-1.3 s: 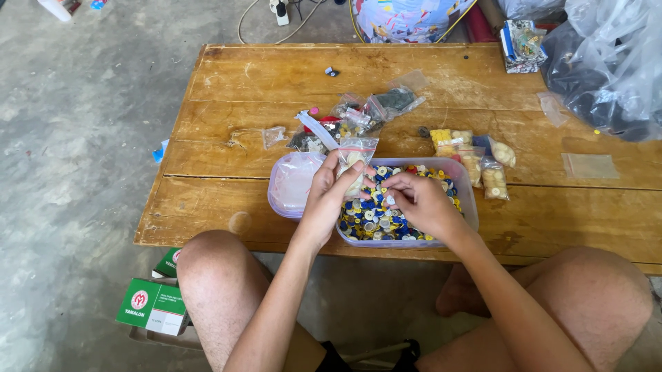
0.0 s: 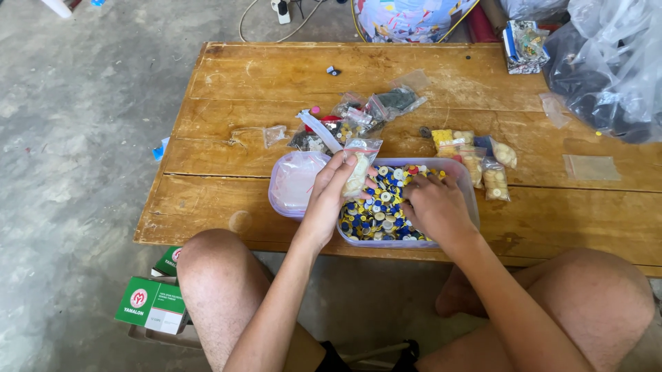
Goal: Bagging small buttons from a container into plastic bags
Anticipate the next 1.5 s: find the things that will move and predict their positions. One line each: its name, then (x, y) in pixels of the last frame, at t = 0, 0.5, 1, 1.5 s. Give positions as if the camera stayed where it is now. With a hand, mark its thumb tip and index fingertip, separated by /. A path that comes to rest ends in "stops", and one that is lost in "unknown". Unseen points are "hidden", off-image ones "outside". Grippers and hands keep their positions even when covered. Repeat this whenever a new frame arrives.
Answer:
right hand: (404, 205)/(408, 200) (387, 209)/(389, 179) (386, 199)/(383, 178) (369, 223)/(366, 208)

